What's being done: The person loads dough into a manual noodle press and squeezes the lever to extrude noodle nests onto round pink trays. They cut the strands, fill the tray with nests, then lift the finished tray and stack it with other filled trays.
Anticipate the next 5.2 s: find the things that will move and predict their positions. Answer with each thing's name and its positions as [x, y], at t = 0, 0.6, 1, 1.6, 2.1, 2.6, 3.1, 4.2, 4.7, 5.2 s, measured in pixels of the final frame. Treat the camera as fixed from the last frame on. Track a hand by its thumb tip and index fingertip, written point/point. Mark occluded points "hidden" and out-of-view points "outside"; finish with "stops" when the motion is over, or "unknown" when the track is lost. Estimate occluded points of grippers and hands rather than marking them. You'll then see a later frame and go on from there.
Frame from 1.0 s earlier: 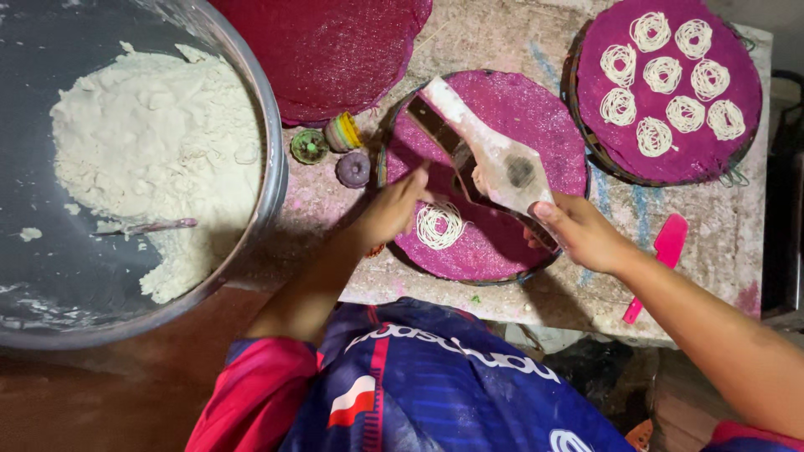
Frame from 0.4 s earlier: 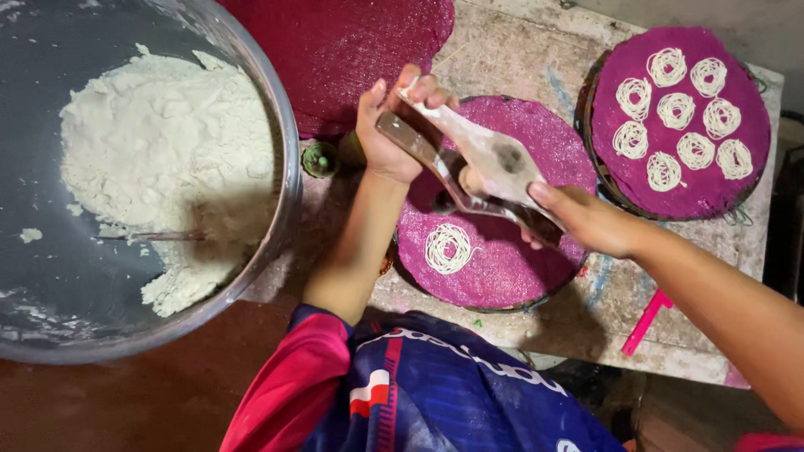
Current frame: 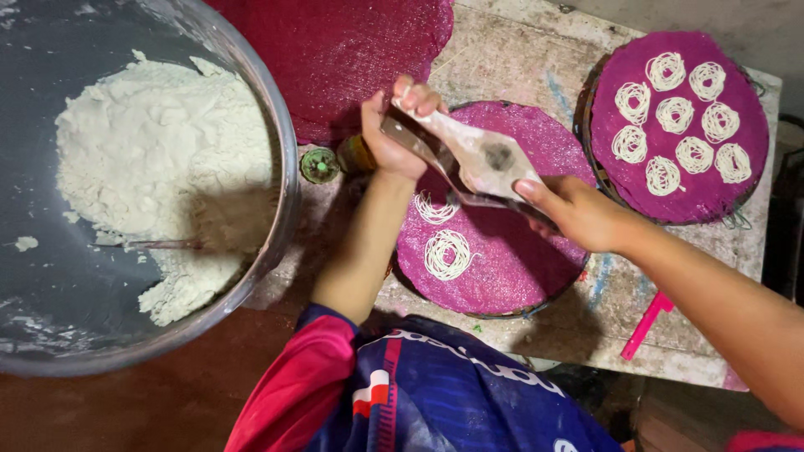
manual lever noodle press: [477, 159] [477, 153] [500, 140] [477, 116] [483, 118] [499, 99] [519, 127] [544, 87] [574, 70] [408, 247]
left hand: [375, 93]/[394, 100] [397, 87]/[435, 98] [401, 156]/[399, 146] [378, 21]/[406, 51] [384, 25]/[411, 50] [440, 60]/[466, 92] [455, 41]/[482, 44] [468, 1]/[497, 17] [512, 61]/[500, 55] [446, 310]/[470, 259]
right hand: [518, 187]/[525, 221] [523, 181]/[521, 201] [538, 174]/[529, 196] [526, 140]/[526, 174] [526, 133]/[530, 166] [542, 125]/[542, 142] [569, 150]/[557, 182] [585, 118]/[587, 136] [595, 109]/[590, 131] [500, 288]/[516, 211]

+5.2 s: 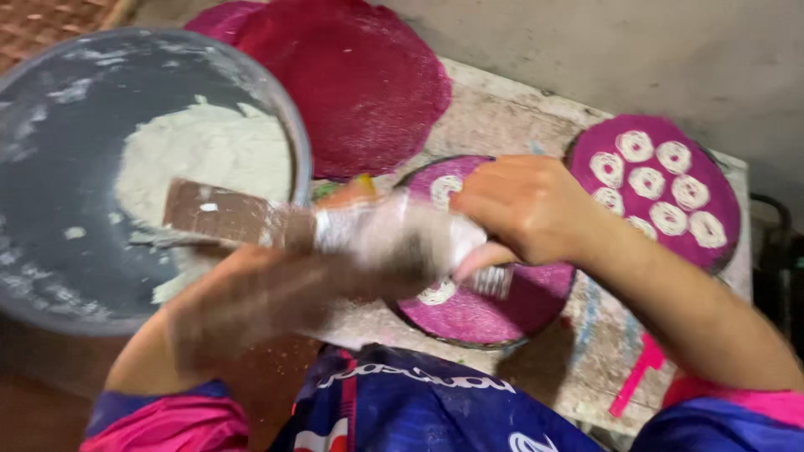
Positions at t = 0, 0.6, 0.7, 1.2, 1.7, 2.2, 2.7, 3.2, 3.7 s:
manual lever noodle press: [383, 236] [162, 286] [158, 268] [17, 219] [26, 225] [28, 228] [118, 222] [75, 186] [59, 175]
pink-handled dough spatula: hidden hidden hidden [186, 227] [205, 220] [239, 264] [118, 198] [54, 153] [182, 218]
scoop of white dough: hidden hidden hidden hidden hidden hidden [84, 225] [79, 199] [86, 185]
left hand: [408, 286]/[431, 247] [113, 306]/[151, 298] [112, 299]/[150, 293] [51, 235]/[11, 211] [60, 234]/[15, 206] [62, 235]/[22, 208] [139, 234]/[105, 196] [105, 209]/[47, 173] [98, 196]/outside
right hand: [458, 279]/[473, 218] [313, 245]/[290, 222] [286, 181]/[253, 173] [218, 238]/[216, 228] [248, 200]/[235, 196] [268, 268]/[229, 266] [144, 206]/[137, 194] [171, 203]/[124, 172] [199, 227]/[184, 204]

